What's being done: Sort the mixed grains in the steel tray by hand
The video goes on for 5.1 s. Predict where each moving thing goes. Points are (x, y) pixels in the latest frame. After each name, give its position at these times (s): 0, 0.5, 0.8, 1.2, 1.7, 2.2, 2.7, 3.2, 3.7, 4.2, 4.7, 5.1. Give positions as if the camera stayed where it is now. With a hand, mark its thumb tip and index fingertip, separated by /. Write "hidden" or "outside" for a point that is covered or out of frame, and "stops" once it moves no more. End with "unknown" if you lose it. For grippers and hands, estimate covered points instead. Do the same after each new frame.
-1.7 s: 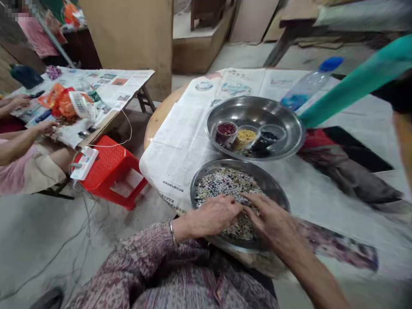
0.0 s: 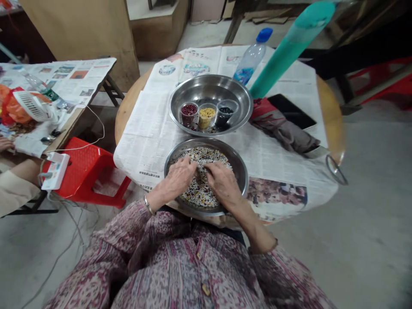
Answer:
left hand: (192, 171)/(194, 170) (198, 182)/(204, 182) (181, 187)/(189, 185) (163, 177)/(167, 174) (165, 172)/(166, 173) (188, 185)/(192, 185) (190, 187)/(194, 186) (179, 173)/(186, 172) (179, 174)/(189, 172) (179, 176)/(190, 172) (180, 172)/(186, 167) (180, 172)/(187, 167)
right hand: (207, 173)/(200, 167) (207, 194)/(203, 190) (195, 177)/(191, 174) (201, 192)/(198, 186) (191, 188)/(189, 183) (194, 192)/(191, 186) (199, 165)/(202, 155) (182, 187)/(175, 179) (201, 207)/(195, 209) (208, 175)/(211, 166) (184, 185)/(179, 180) (202, 161)/(200, 156)

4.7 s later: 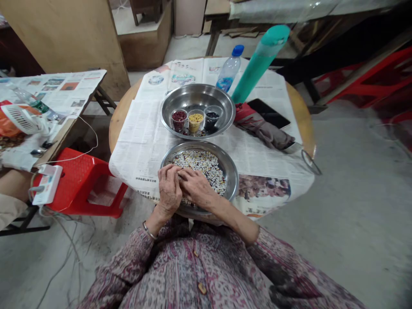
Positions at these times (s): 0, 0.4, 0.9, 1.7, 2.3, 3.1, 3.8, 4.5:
left hand: (176, 175)/(181, 170) (176, 175)/(182, 170) (176, 176)/(184, 171) (186, 175)/(192, 165) (195, 176)/(193, 161) (205, 180)/(214, 178) (201, 185)/(209, 187) (192, 178)/(195, 179)
right hand: (181, 188)/(176, 184) (196, 164)/(194, 159) (189, 200)/(184, 203) (195, 172)/(189, 170) (211, 187)/(205, 183) (217, 189)/(212, 184) (222, 189)/(218, 180) (227, 191)/(223, 178)

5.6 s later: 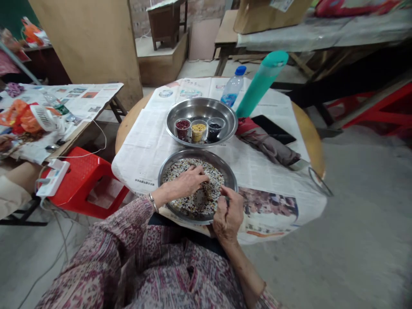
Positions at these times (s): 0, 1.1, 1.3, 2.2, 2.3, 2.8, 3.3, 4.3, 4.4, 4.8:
left hand: (200, 186)/(206, 184) (198, 180)/(196, 170) (190, 193)/(193, 193) (182, 188)/(186, 189) (182, 189)/(187, 190) (183, 191)/(186, 191) (183, 191)/(187, 191) (184, 191)/(182, 193) stops
right hand: (221, 199)/(220, 188) (220, 199)/(219, 188) (221, 199)/(219, 189) (209, 198)/(208, 195) (205, 199)/(205, 194) (193, 204)/(192, 202) (197, 187)/(198, 181) (212, 147)/(210, 147) (216, 135)/(215, 134) (213, 131)/(215, 129)

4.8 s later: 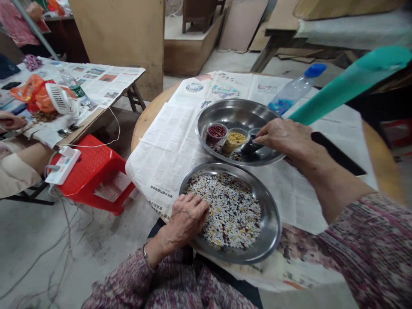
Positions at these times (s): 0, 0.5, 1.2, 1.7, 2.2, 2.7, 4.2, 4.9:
mixed grains and beans: (225, 209) (225, 209) (220, 205) (223, 207) (222, 206) (218, 206) (218, 204) (220, 209)
left hand: (209, 211)/(205, 213) (210, 211)/(206, 213) (201, 207)/(208, 208) (198, 205)/(204, 204) stops

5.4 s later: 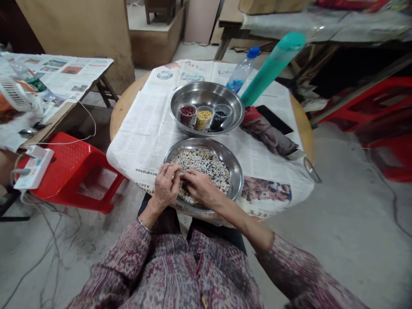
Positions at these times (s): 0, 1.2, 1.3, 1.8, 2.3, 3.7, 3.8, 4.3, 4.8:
left hand: (178, 172)/(183, 170) (186, 183)/(189, 169) (183, 189)/(188, 173) (195, 163)/(199, 159) (196, 173)/(201, 171) (197, 190)/(203, 193) (193, 193)/(203, 199) (195, 184)/(202, 175) (195, 161)/(199, 165)
right hand: (186, 182)/(178, 178) (210, 180)/(212, 170) (208, 192)/(211, 180) (207, 161)/(200, 158) (212, 174)/(204, 170) (225, 180)/(218, 171) stops

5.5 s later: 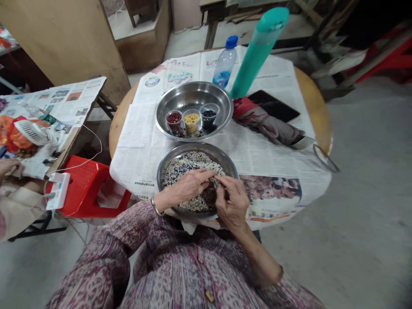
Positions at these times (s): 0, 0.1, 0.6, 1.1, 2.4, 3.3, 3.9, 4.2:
left hand: (205, 183)/(214, 179) (208, 186)/(220, 173) (193, 180)/(195, 183) (182, 188)/(189, 189) (178, 186)/(187, 180) (181, 187)/(183, 169) (192, 181)/(195, 178) (183, 202)/(193, 198)
right hand: (220, 186)/(213, 178) (222, 186)/(215, 177) (219, 185)/(212, 178) (201, 203)/(197, 201) (194, 167)/(190, 164) (209, 175)/(205, 169) (199, 180)/(195, 180) (203, 202)/(196, 202)

